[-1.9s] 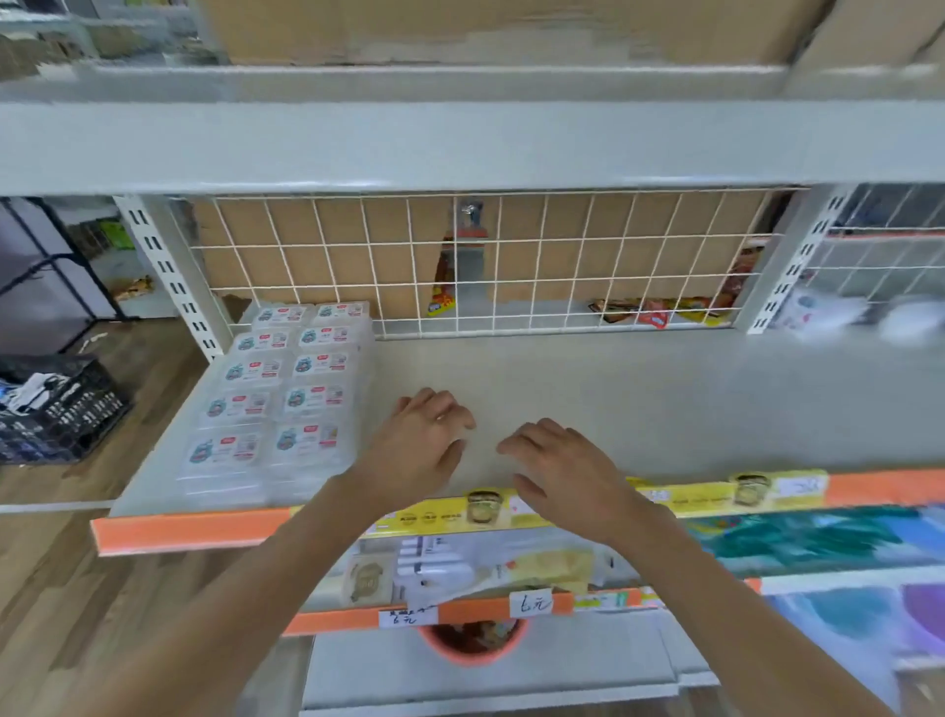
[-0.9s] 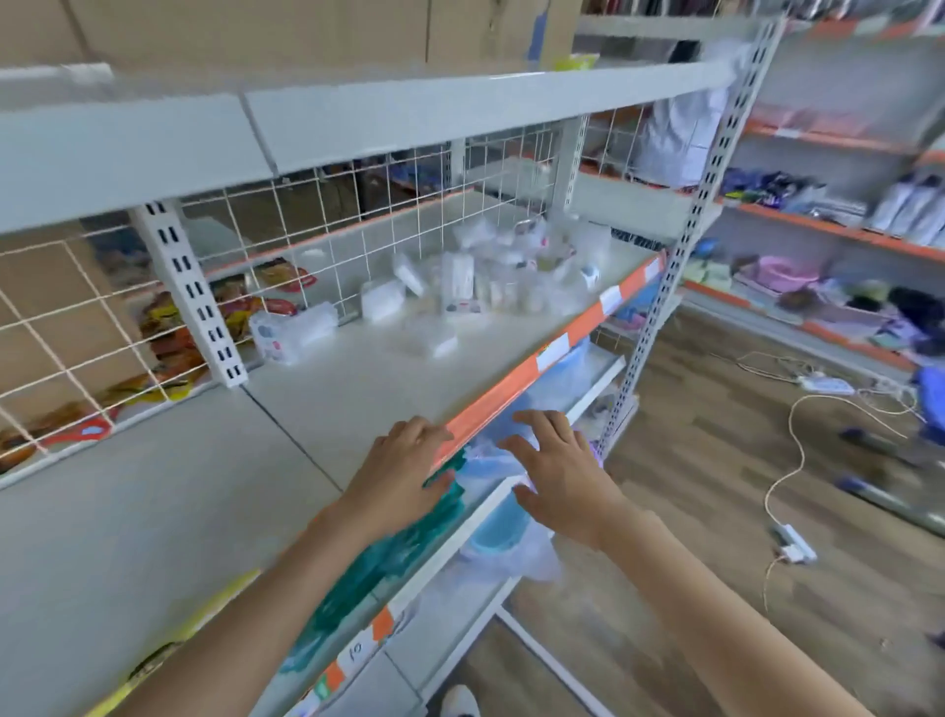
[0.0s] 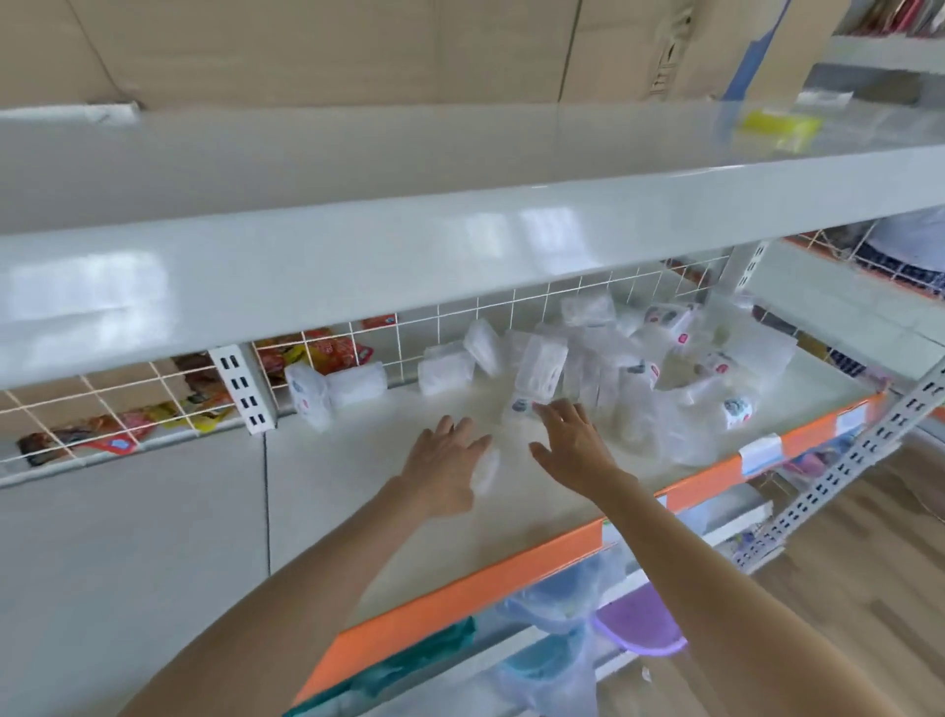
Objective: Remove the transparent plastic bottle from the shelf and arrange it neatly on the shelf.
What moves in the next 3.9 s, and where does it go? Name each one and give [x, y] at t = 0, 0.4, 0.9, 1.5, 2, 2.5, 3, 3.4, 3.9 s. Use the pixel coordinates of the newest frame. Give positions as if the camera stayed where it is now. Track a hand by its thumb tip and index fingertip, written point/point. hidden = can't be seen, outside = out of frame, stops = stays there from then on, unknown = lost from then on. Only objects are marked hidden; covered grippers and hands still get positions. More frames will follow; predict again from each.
small clear plastic box with label: [484, 470] [460, 484] [200, 711] outside outside outside outside outside outside
small clear plastic box with label: [521, 409] [503, 453] [299, 608] outside outside outside outside outside outside
left hand: [465, 482]/[488, 426] [469, 505]/[448, 455] outside/[182, 666] outside outside outside outside outside outside
right hand: [531, 438]/[535, 397] [510, 477]/[517, 440] [321, 649]/[289, 578] outside outside outside outside outside outside

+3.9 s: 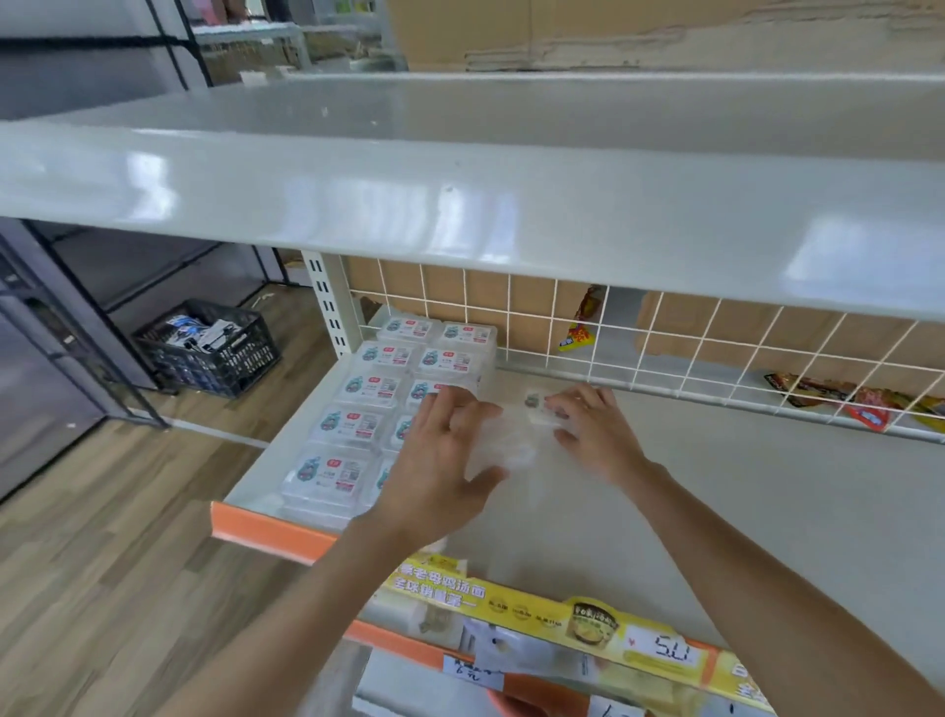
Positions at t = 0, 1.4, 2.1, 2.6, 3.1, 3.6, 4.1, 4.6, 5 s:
small clear plastic box with label: [503, 441] [584, 490] [525, 452] [514, 405] [523, 407] stops
small clear plastic box with label: [546, 409] [527, 376] stops
left hand: [501, 469]/[494, 408] [566, 517]/[563, 457] [503, 466]/[517, 436] [458, 478]/[461, 461] [636, 576]/[653, 551] outside outside outside outside
right hand: [558, 427]/[547, 398] [619, 495]/[616, 472] [547, 475]/[533, 446] [516, 423]/[517, 391] [705, 598]/[696, 547] outside outside outside outside

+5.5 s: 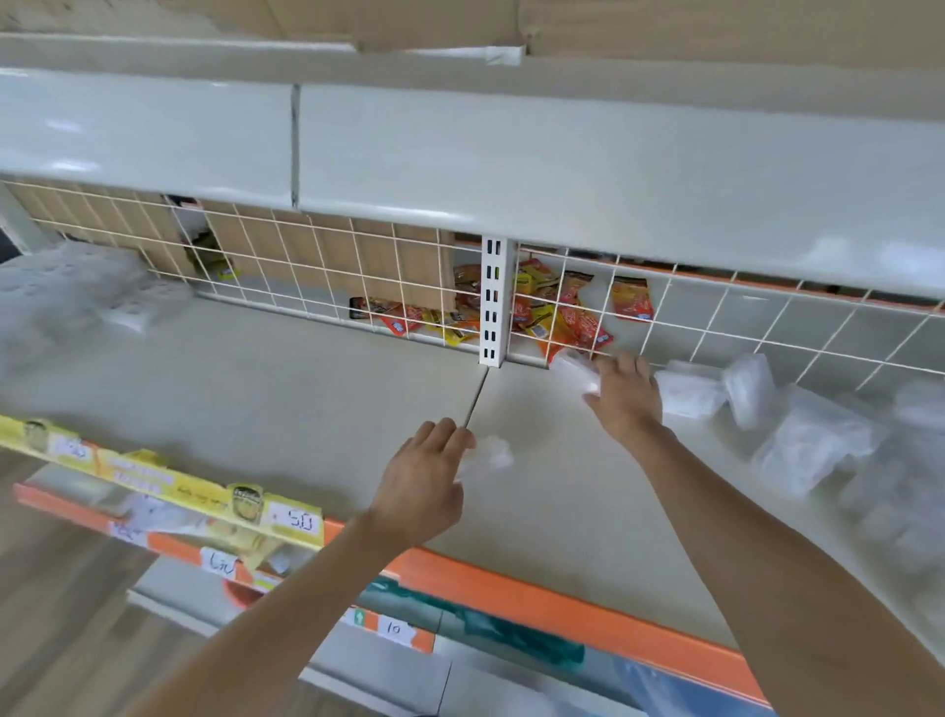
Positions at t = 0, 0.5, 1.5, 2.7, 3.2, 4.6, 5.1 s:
small clear plastic box with label: [484, 455] [349, 473] outside [135, 351] [109, 363] [139, 278] [140, 278]
small clear plastic box with label: [576, 371] [426, 456] outside [179, 353] stops
left hand: [442, 499]/[466, 456] [339, 486]/[332, 463] outside [107, 361]/[111, 332] [81, 349]/[105, 362] outside/[6, 325] [62, 368]/[96, 369]
right hand: [589, 389]/[602, 356] [437, 468]/[449, 445] outside/[27, 443] [178, 371]/[203, 347] [104, 370]/[108, 341] [119, 297]/[139, 270] [160, 353]/[182, 326]

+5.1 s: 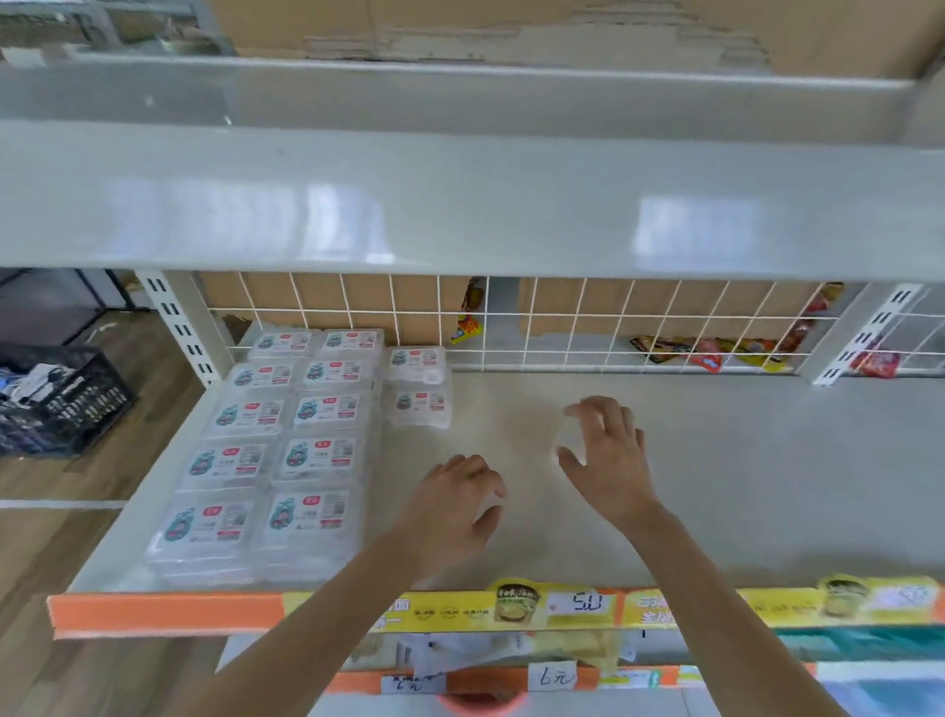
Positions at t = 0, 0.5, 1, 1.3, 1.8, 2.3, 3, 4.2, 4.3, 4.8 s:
small clear plastic box with label: [576, 436] [530, 484] [526, 494] [468, 445] [413, 392] stops
left hand: [498, 502]/[503, 491] [524, 504]/[513, 435] [515, 493]/[525, 463] [424, 471]/[430, 459] [415, 503]/[413, 496] [582, 536]/[580, 526] outside outside outside outside
right hand: [561, 451]/[568, 412] [555, 473]/[554, 480] [512, 513]/[523, 475] [471, 464]/[470, 428] [428, 409]/[415, 381] [650, 545]/[638, 519] outside outside outside outside

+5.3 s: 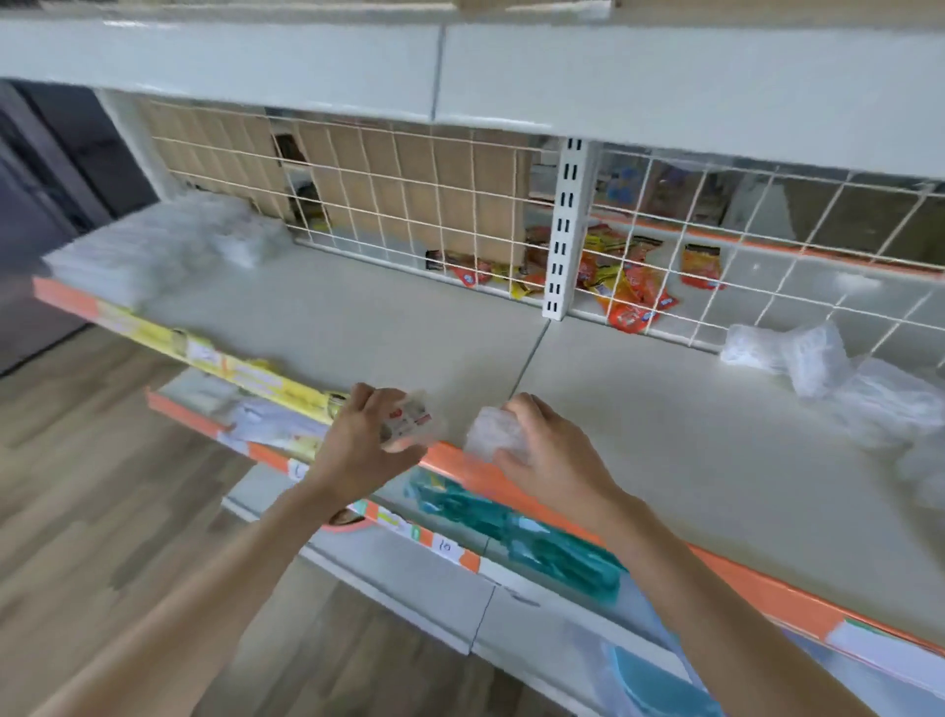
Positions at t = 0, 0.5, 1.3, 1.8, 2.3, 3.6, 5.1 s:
small clear plastic box with label: [409, 421] [142, 426] [124, 306] [223, 297] [230, 299] [187, 249] hidden
small clear plastic box with label: [495, 435] [226, 415] [202, 302] [271, 298] [271, 291] [259, 289] hidden
left hand: [423, 450]/[403, 400] [152, 448]/[142, 393] [134, 322]/[128, 285] [214, 312]/[237, 288] [222, 317]/[233, 284] [187, 292]/[201, 282] [282, 463]/[315, 464]
right hand: [500, 439]/[509, 413] [206, 428]/[222, 398] [187, 307]/[199, 292] [240, 321]/[265, 307] [248, 303]/[263, 291] [246, 302]/[259, 279] [312, 505]/[330, 480]

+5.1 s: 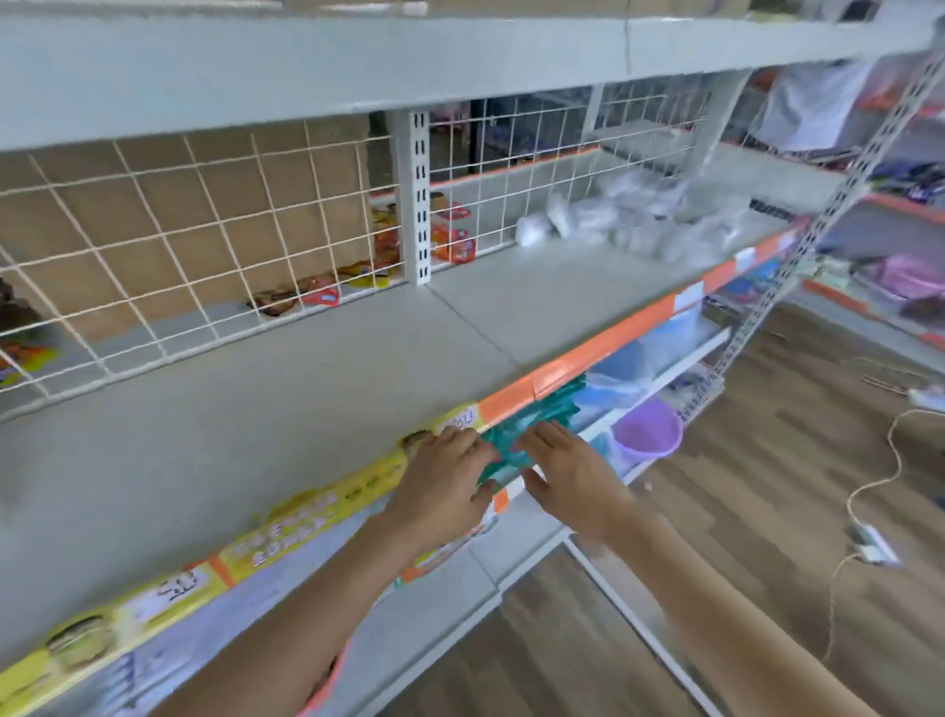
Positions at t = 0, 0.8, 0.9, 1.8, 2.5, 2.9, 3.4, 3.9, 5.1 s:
small clear plastic box with label: hidden [631, 226] [631, 226] [631, 226] [617, 301] [581, 323] [440, 474] [258, 699] outside
small clear plastic box with label: hidden [665, 214] [665, 214] [658, 207] [674, 245] [641, 266] [524, 393] [341, 551] outside
left hand: [490, 485]/[487, 473] [623, 323]/[618, 328] [624, 316]/[614, 320] [631, 265]/[623, 256] [633, 300]/[603, 285] [619, 319]/[566, 303] [491, 464]/[408, 458] [329, 665]/[203, 680] outside
right hand: [533, 482]/[518, 459] [670, 323]/[656, 311] [660, 326]/[646, 313] [633, 231]/[643, 214] [642, 277]/[621, 273] [602, 323]/[583, 295] [488, 444]/[452, 407] [327, 594]/[280, 549] outside

